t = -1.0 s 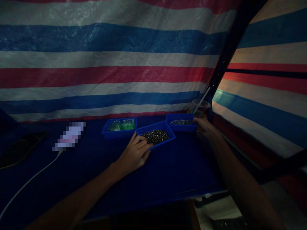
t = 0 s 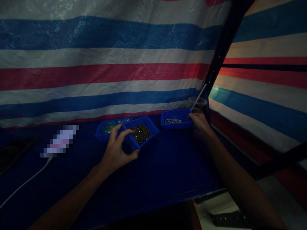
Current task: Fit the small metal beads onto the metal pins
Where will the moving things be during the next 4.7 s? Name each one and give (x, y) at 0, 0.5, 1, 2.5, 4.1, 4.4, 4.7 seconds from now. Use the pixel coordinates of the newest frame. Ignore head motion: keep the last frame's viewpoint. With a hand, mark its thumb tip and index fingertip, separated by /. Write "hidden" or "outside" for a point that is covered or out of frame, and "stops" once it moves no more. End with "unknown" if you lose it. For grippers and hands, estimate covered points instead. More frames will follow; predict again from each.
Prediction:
blue plastic tray: (141, 133) (155, 140) (155, 144) (156, 139) (160, 124) (156, 122) (155, 121)
blue plastic tray: (176, 118) (181, 110) (160, 125) (169, 118) (176, 117) stops
pile of metal pins: (174, 120) (178, 115) (155, 141) (151, 141) (156, 125) (153, 123) (149, 132)
pile of small metal beads: (141, 134) (154, 140) (152, 143) (156, 139) (159, 124) (155, 122) (152, 131)
left hand: (137, 148)/(133, 132) (145, 156)/(142, 141) (144, 154)/(142, 140) outside/(149, 225) (156, 134)/(151, 114) (161, 148)/(150, 134) (156, 143)/(150, 135)
right hand: (188, 116)/(190, 118) (195, 112)/(198, 113) (174, 129)/(183, 134) (178, 119)/(180, 124) (168, 117)/(170, 114) (163, 120)/(167, 114) (159, 128)/(164, 117)

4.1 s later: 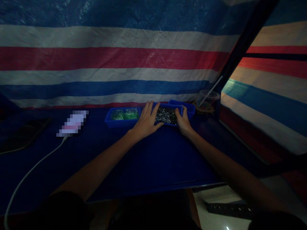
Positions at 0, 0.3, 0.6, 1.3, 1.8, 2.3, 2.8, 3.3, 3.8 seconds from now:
blue plastic tray: (123, 118) (123, 118) (123, 118) (123, 118) (123, 118) (125, 112) (149, 116) (117, 103) (119, 112)
blue plastic tray: (167, 116) (162, 113) (161, 112) (171, 105) (185, 102) (185, 103) (180, 106) (183, 100) hidden
pile of metal pins: (166, 116) (162, 113) (159, 122) (159, 127) stops
pile of small metal beads: (166, 116) (162, 113) (159, 122) (164, 128) stops
bunch of green plastic bags: (124, 114) (124, 114) (124, 114) (124, 114) (124, 114) (125, 110) (163, 132) (169, 139) (169, 139)
left hand: (163, 124)/(160, 104) (167, 139)/(156, 124) (162, 134)/(156, 126) (158, 128)/(154, 127) (111, 124)/(106, 104) (118, 119)/(108, 101) (140, 121)/(158, 115) (114, 115)/(106, 110) (117, 119)/(115, 112)
right hand: (176, 109)/(178, 106) (171, 112)/(175, 106) (167, 119)/(173, 109) (173, 114)/(185, 101) (202, 100)/(206, 99) (201, 101)/(199, 102) (197, 102)/(197, 104) (201, 98)/(195, 99) unknown

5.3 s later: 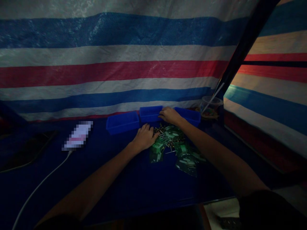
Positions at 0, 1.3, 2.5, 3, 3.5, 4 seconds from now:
blue plastic tray: (153, 114) (152, 116) (155, 122) stops
blue plastic tray: (189, 116) (182, 114) (190, 119) (187, 120) stops
small green plastic bag: hidden hidden hidden hidden (156, 129) (148, 129)
left hand: (160, 133)/(154, 129) (142, 124)/(141, 115) (148, 132)/(147, 123) (150, 141)/(152, 138) (147, 136)/(152, 134) (147, 132)/(148, 130)
right hand: (159, 117)/(161, 116) (160, 117)/(163, 116) (172, 116)/(170, 116) (160, 131)/(158, 130) (158, 133)/(158, 126) (158, 137)/(152, 131)

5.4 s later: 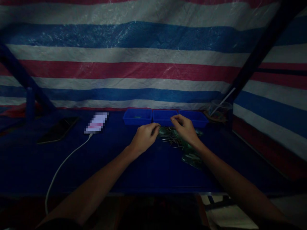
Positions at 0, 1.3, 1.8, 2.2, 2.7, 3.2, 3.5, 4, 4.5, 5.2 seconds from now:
small green plastic bag: (165, 131) (168, 125) (168, 124) (167, 124) (160, 118) (141, 117) stops
small green plastic bag: hidden hidden hidden hidden hidden (180, 132) (178, 130) (179, 127) (161, 120) (161, 129)
left hand: (159, 128)/(163, 129) (163, 136)/(166, 129) unknown
right hand: (169, 118)/(168, 120) (168, 123)/(169, 122) (168, 123)/(169, 122) (169, 122)/(169, 121) (167, 127)/(161, 123) (179, 138)/(177, 129) (178, 134)/(175, 129) (179, 125)/(176, 125) (166, 131)/(163, 131) (168, 130)/(163, 131)

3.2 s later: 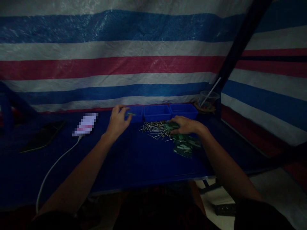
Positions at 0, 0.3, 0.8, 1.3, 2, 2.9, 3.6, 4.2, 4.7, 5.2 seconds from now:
small green plastic bag: (171, 126) (170, 123) (170, 121) (150, 115) (151, 124) (147, 125) (146, 113) (131, 114) stops
thin metal pin: hidden hidden hidden hidden hidden hidden hidden hidden (154, 125) (183, 94)
left hand: (132, 113)/(132, 108) (152, 126)/(154, 121) (156, 129)/(157, 128) (149, 118)/(150, 117) (149, 116)/(152, 125) (147, 114)/(146, 119) (141, 114)/(142, 113) (147, 130)/(147, 129) (153, 126)/(154, 126) (154, 136)/(156, 135)
right hand: (171, 131)/(168, 123) (169, 128)/(167, 123) (170, 118)/(167, 119) (155, 126)/(152, 126) (157, 125)/(152, 126) (154, 129)/(149, 124) (154, 120)/(154, 119) (159, 124)/(158, 123) (156, 126)/(155, 127) (184, 100)/(186, 97)

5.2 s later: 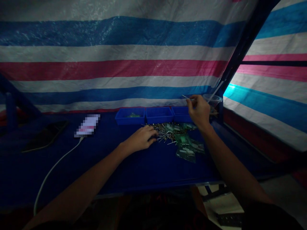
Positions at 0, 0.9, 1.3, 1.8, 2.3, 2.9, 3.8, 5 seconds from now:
thin metal pin: hidden hidden hidden (155, 126) (156, 127) (184, 112) hidden hidden
thin metal pin: hidden hidden hidden hidden hidden hidden (155, 126) (171, 88)
left hand: (156, 139)/(158, 137) (156, 128)/(157, 128) (160, 141)/(159, 141) (152, 124)/(151, 131) (155, 123)/(153, 134) (174, 156)/(175, 156) (153, 122)/(152, 130) (154, 138)/(154, 139)
right hand: (186, 103)/(188, 100) (166, 119)/(168, 126) (182, 111)/(184, 106) (159, 130)/(159, 129) (159, 129)/(160, 131) (187, 109)/(191, 106) (155, 129)/(154, 129) (174, 90)/(171, 89)

